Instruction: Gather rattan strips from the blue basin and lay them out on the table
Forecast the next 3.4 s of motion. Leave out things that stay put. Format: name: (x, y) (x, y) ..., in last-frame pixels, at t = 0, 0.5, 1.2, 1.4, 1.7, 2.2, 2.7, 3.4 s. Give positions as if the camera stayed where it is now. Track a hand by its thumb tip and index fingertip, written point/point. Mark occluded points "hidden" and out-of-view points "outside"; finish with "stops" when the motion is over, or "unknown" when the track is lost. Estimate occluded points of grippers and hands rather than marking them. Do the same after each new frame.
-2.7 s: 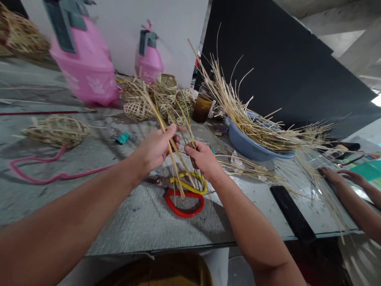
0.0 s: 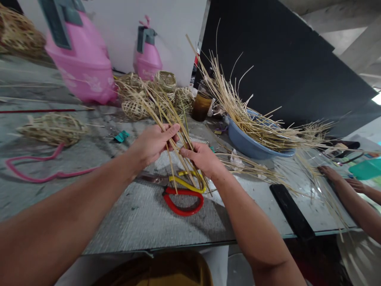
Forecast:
bundle of greenish-tan rattan strips: (173, 139) (172, 139) (173, 137) (171, 135) (167, 132) (136, 117) (114, 100) (144, 87)
left hand: (183, 125)/(177, 136) (184, 127)/(177, 137) (182, 126)/(184, 135) (180, 127)/(185, 132) (166, 112)/(179, 118) (142, 91)/(143, 102) (106, 73)/(119, 88) (164, 72)/(171, 111)
right hand: (176, 151)/(181, 155) (174, 150)/(184, 157) (171, 157)/(174, 157) (165, 156)/(170, 159) (161, 150)/(171, 158) (172, 147)/(173, 157) (193, 128)/(181, 142) (163, 150)/(167, 153)

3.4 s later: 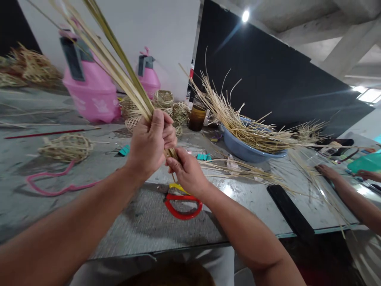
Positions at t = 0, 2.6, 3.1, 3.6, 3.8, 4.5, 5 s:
bundle of greenish-tan rattan strips: (145, 107) hidden hidden (131, 118) stops
bundle of pale rattan strips: (248, 171) (248, 171) (248, 171) (248, 171) (246, 170) (244, 164) (240, 163)
right hand: (162, 158)/(166, 161) (159, 178)/(159, 177) (176, 158)/(174, 157) (243, 175)/(238, 169) (244, 170)/(241, 170) (246, 172)/(242, 160) (240, 164)/(238, 165)

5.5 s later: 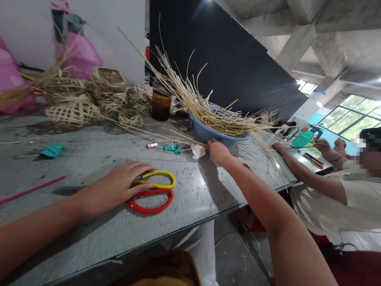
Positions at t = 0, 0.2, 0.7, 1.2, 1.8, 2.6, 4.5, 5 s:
bundle of pale rattan strips: (207, 146) (207, 148) (202, 138) (199, 138) (204, 147) (213, 128) (6, 14) (4, 54)
left hand: (154, 183)/(156, 174) (156, 182)/(157, 176) (172, 166)/(170, 162) (193, 150)/(188, 149) (173, 171)/(165, 176) (173, 170)/(166, 174) outside unknown
right hand: (212, 148)/(208, 146) (212, 150)/(208, 151) (208, 140)/(204, 138) (201, 142)/(201, 141) (206, 148)/(204, 148) (209, 134)/(205, 134) (171, 138)/(166, 145) (173, 160)/(171, 155)

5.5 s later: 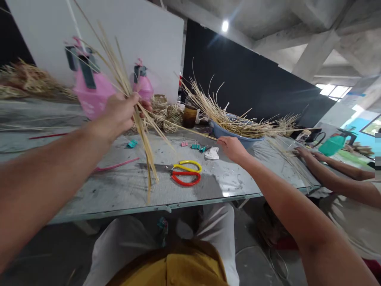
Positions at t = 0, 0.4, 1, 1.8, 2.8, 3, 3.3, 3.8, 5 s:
bundle of pale rattan strips: (133, 107) (160, 122) (176, 130) (173, 137) (138, 128) (124, 120) (131, 122) (175, 148) (162, 147)
long thin rattan strip: (199, 133) hidden hidden (193, 137) (221, 142) (237, 142) (238, 146) (217, 172) (218, 162)
left hand: (142, 97)/(143, 99) (165, 111)/(168, 112) (182, 120)/(187, 123) (183, 129)/(181, 126) (149, 112)/(143, 110) (130, 105)/(126, 106) (135, 106)/(136, 108) (186, 130)/(181, 134) (158, 125)/(164, 125)
right hand: (220, 143)/(216, 147) (206, 156)/(203, 151) (186, 138)/(186, 141) (191, 140)/(193, 140) (220, 144)/(223, 146) (234, 144)/(236, 146) (233, 145)/(237, 148) (204, 167)/(208, 170) (211, 164)/(213, 169)

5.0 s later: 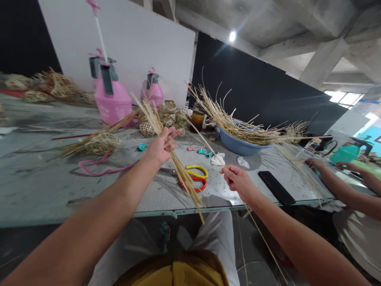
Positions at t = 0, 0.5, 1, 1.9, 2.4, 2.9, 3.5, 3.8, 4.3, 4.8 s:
bundle of pale rattan strips: (170, 151) (173, 153) (172, 152) (171, 149) (165, 147) (181, 129) (186, 126) (192, 121) (201, 118) (208, 122)
long thin rattan strip: (225, 168) (220, 176) (212, 185) (203, 176) (230, 142) (224, 146) (235, 109) (235, 93) (235, 84) (242, 72)
left hand: (167, 129)/(173, 130) (176, 136)/(179, 136) (176, 134)/(178, 134) (178, 134)/(179, 133) (168, 134)/(173, 134) (193, 125)/(198, 123) (205, 125)/(206, 127) (210, 120)/(214, 125) (215, 112)/(220, 118) (222, 117)/(226, 127)
right hand: (219, 170)/(220, 176) (216, 178)/(216, 184) (210, 190)/(212, 195) (200, 179)/(201, 184) (227, 142)/(227, 145) (219, 148)/(222, 151) (232, 110)/(236, 115) (236, 92)/(235, 98) (238, 79)/(237, 86) (246, 69)/(239, 77)

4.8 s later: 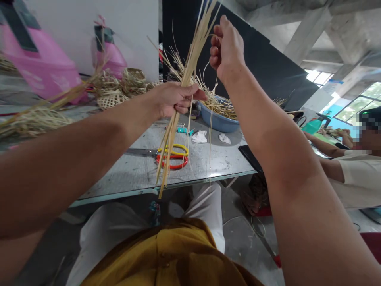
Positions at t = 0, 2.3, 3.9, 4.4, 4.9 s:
bundle of pale rattan strips: (182, 91) (168, 102) (59, 68) (88, 82) (109, 93)
long thin rattan strip: (218, 22) (192, 52) hidden hidden (155, 97)
scissors with red and yellow handles: (165, 155) (165, 155) (184, 141) (180, 126) (184, 101)
left hand: (198, 86)/(203, 97) (187, 96)/(191, 104) (110, 77)/(105, 88) unknown
right hand: (224, 20)/(215, 30) (199, 40)/(195, 47) (177, 158)/(176, 137) (176, 112)/(168, 119) (179, 78)/(172, 92)

